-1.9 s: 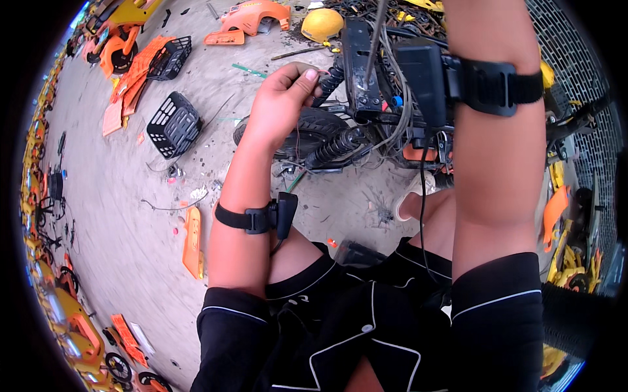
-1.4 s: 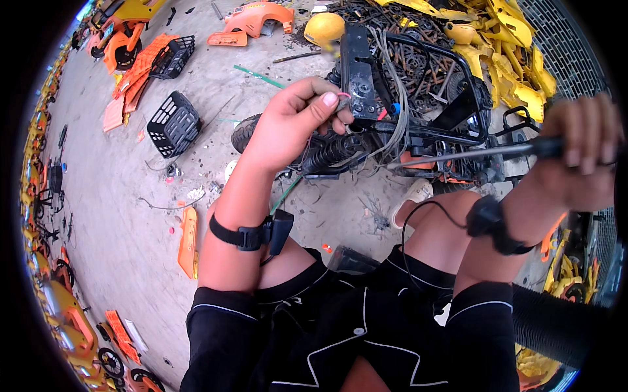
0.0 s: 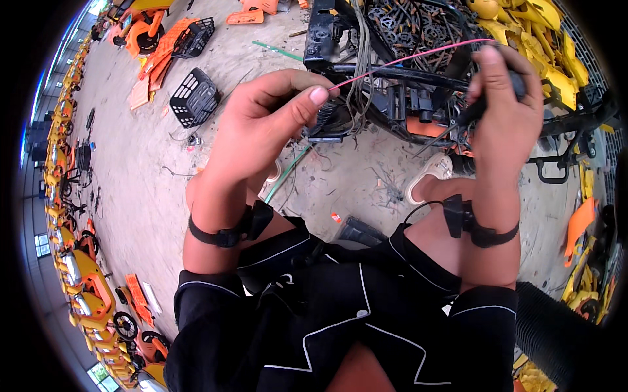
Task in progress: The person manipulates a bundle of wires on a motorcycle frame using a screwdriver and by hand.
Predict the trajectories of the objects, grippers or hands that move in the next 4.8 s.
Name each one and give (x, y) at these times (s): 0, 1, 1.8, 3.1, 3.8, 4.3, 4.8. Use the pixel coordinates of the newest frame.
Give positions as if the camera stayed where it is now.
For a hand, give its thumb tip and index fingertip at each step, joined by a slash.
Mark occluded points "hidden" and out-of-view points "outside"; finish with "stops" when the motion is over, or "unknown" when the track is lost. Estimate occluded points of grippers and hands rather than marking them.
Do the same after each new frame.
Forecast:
long screwdriver with black handle: (463, 118) (503, 115) (530, 137) (489, 104) (501, 101) (496, 103) (492, 106)
thin red wire strand: (402, 60) (423, 81) (433, 109) (461, 87) (486, 86) (482, 88) (477, 91)
left hand: (324, 92)/(331, 93) (321, 121)/(331, 137) (311, 131)/(317, 135) (291, 136)/(294, 138) outside outside (353, 58)/(360, 24)
right hand: (480, 53)/(484, 50) (559, 65)/(553, 61) (581, 117)/(578, 117) (484, 49)/(486, 48) (514, 49)/(508, 48) unknown

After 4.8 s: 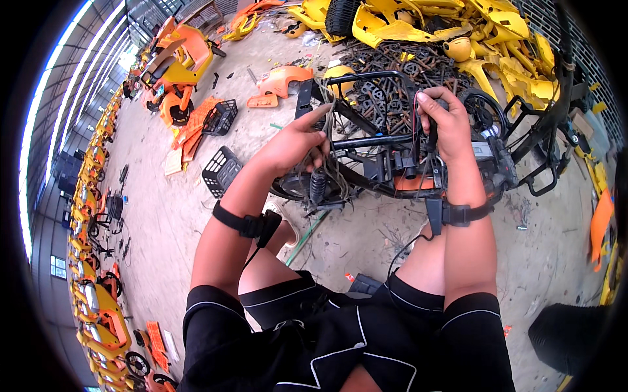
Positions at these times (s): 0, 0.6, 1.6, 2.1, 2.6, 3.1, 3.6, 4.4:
long screwdriver with black handle: (431, 145) (410, 147) (449, 106) (495, 142) (409, 147) (346, 159) (345, 156) (338, 164)
thin red wire strand: (415, 137) (382, 147) (365, 135) (394, 170) (385, 156) (318, 171) (313, 169) (313, 174)
left hand: (323, 139)/(328, 112) (310, 176)/(305, 168) (305, 186)/(315, 194) (296, 216)/(295, 223) (313, 224)/(312, 215) (324, 181)/(321, 161) (312, 177)/(312, 168) (312, 180)/(311, 171)
right hand: (422, 96)/(419, 97) (383, 119)/(385, 118) (434, 78)/(444, 74) (537, 101)/(535, 104) (391, 145)/(391, 130) (326, 172)/(326, 160) (326, 170)/(324, 157) (321, 177)/(316, 164)

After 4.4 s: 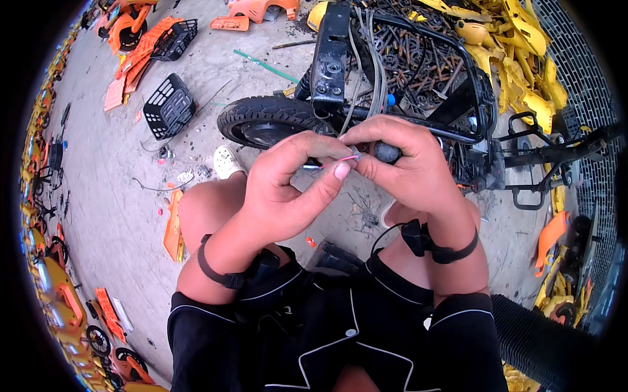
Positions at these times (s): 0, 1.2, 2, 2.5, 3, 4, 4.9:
long screwdriver with black handle: (387, 152) (396, 154) (415, 162) (404, 160) (389, 161) (394, 160) (537, 184)
thin red wire strand: (343, 160) (340, 160) (353, 161) (339, 157) (335, 159) (347, 156) (331, 113)
short grey wire sleeve: (357, 154) (361, 154) (373, 152) (364, 150) (350, 152) (369, 144) hidden
left hand: (343, 170)/(346, 156) (345, 171)/(347, 155) (344, 168)/(350, 153) (347, 166)/(345, 151) (334, 166)/(333, 154) (351, 172)/(346, 141) (307, 68)/(306, 65)
right hand: (353, 163)/(348, 142) (359, 169)/(361, 148) (376, 158)/(386, 143) (368, 159)/(376, 144) (353, 161)/(360, 143) (352, 169)/(367, 159) unknown

